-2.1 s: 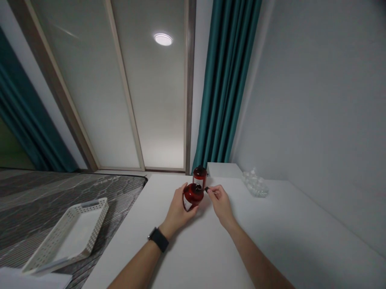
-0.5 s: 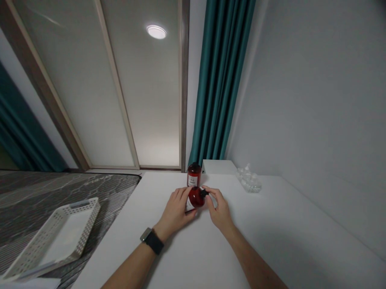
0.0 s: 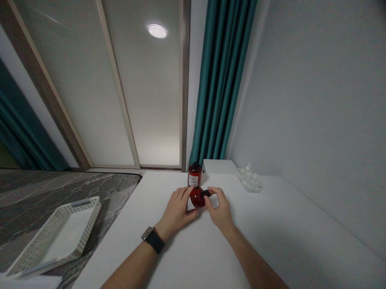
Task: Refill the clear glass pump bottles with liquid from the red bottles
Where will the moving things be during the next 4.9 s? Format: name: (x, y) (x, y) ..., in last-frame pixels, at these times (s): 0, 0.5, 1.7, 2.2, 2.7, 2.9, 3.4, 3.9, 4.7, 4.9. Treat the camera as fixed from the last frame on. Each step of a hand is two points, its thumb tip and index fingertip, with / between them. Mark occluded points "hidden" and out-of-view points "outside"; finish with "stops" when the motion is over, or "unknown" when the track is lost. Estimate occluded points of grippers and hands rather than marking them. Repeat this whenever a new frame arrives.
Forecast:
red bottle with white label: (195, 198) (194, 198) (195, 199) (193, 198) (193, 198) (194, 199) (194, 200) (191, 202) (193, 200) (185, 192)
small black screw cap: (206, 193) (206, 193) (206, 194) (204, 193) (204, 195) (205, 196) (204, 196) (202, 198) (203, 196) (192, 183)
left hand: (194, 209)/(196, 187) (194, 209)/(196, 187) (193, 209)/(196, 187) (191, 208)/(193, 186) (190, 208)/(194, 188) (190, 210)/(196, 189) (190, 209)/(196, 190) (189, 212)/(195, 191) (190, 210)/(196, 191) (188, 200)/(182, 180)
right hand: (207, 196)/(206, 190) (207, 197)/(205, 189) (207, 197)/(205, 191) (207, 197)/(203, 188) (205, 198)/(200, 186) (205, 197)/(200, 189) (204, 197)/(201, 195) (203, 202)/(200, 199) (203, 197)/(200, 195) (203, 198)/(201, 188)

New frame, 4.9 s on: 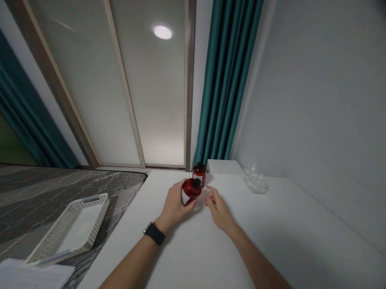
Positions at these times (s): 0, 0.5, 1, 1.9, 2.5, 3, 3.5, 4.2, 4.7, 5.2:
red bottle with white label: (190, 192) (171, 182) (163, 173) (164, 171) (155, 167) stops
red bottle with white label: (200, 173) (200, 173) (200, 173) (200, 173) (183, 174) (168, 170) stops
small black screw cap: (197, 183) (171, 168) (163, 160) (163, 161) (153, 157) stops
small black screw cap: (200, 165) (200, 165) (200, 165) (200, 165) (185, 162) (168, 160) (167, 160) (167, 159) stops
left hand: (192, 200)/(187, 180) (177, 182)/(167, 168) (170, 172)/(158, 161) (170, 172)/(159, 162) (162, 170)/(150, 160) (160, 172)/(146, 162) unknown
right hand: (208, 198)/(205, 188) (204, 202)/(199, 197) (202, 203)/(197, 199) (204, 174)/(205, 166) (185, 169)/(188, 162) (169, 168)/(170, 159) (167, 173)/(171, 159) (170, 181)/(170, 168) stops

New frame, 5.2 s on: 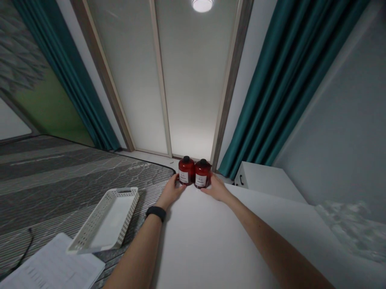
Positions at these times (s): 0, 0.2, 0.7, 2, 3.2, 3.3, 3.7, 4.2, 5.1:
left hand: (185, 185)/(184, 175) (185, 185)/(183, 174) (185, 185)/(184, 175) (179, 180)/(177, 173) (240, 248)/(244, 241) (239, 249)/(243, 242) (243, 259)/(247, 258) (243, 260)/(246, 260) (240, 259)/(246, 260)
right hand: (202, 189)/(203, 171) (202, 189)/(204, 170) (202, 189)/(205, 170) (214, 195)/(215, 175) (262, 255)/(251, 235) (262, 258)/(252, 238) (261, 264)/(250, 244) stops

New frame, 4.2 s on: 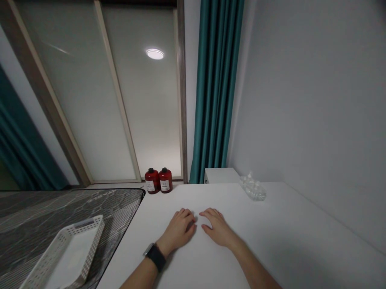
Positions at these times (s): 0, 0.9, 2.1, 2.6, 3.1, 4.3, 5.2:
plastic-wrapped pack of clear pump bottles: (253, 188) (253, 188) (253, 188) (253, 188) (253, 188) (253, 188) (238, 195)
left hand: (193, 226)/(195, 225) (192, 226)/(196, 225) (193, 229)/(196, 226) (192, 230)/(196, 225) (193, 230)/(197, 225) (195, 222)/(199, 218) (193, 227)/(199, 220)
right hand: (204, 226)/(198, 216) (205, 226)/(199, 218) (205, 226)/(198, 217) (205, 226)/(198, 217) (206, 227)/(198, 217) (242, 172)/(239, 168) (234, 179)/(233, 180)

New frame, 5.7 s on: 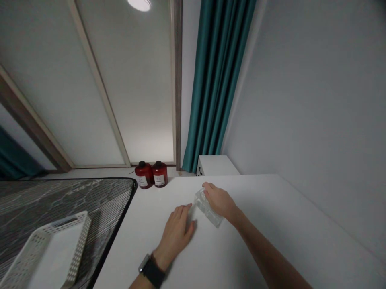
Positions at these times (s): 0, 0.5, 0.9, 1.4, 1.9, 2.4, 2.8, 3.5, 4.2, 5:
red bottle with white label: (160, 174) (160, 174) (160, 174) (160, 174) (160, 174) (160, 174) (160, 174) (160, 175) (187, 211) (199, 213)
small black screw cap: (158, 163) (158, 163) (158, 163) (158, 163) (158, 163) (158, 163) (158, 163) (169, 175) (185, 195) (205, 210)
plastic-wrapped pack of clear pump bottles: (208, 208) (210, 219) (211, 219) (219, 209) (229, 196) stops
left hand: (191, 222)/(193, 207) (196, 228)/(199, 210) (213, 243)/(201, 204) (219, 233)/(215, 197) (228, 213)/(225, 191) (210, 210)/(214, 198) (177, 202)/(180, 199) (161, 171)/(163, 163) (185, 200)/(189, 189) (199, 222)/(196, 200)
right hand: (207, 192)/(204, 191) (207, 202)/(205, 200) (206, 202)/(204, 193) (225, 197)/(221, 186) (245, 185)/(241, 183) (243, 189)/(238, 184) (205, 217)/(198, 220) (199, 230)/(192, 236) (205, 219)/(199, 214) (213, 212)/(206, 206)

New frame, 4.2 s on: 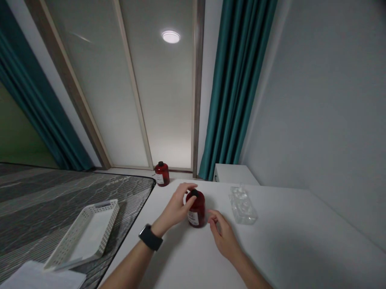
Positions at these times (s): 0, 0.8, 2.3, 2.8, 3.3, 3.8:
red bottle with white label: (196, 210) (207, 215) stops
small black screw cap: (194, 193) (213, 212) (221, 216) stops
left hand: (193, 196)/(197, 187) (206, 222)/(204, 199) (202, 224)/(210, 203) stops
right hand: (211, 219)/(206, 213) (220, 213)/(214, 207) (221, 218)/(219, 209) (222, 218)/(222, 208) (221, 217)/(222, 207) (221, 218)/(218, 210)

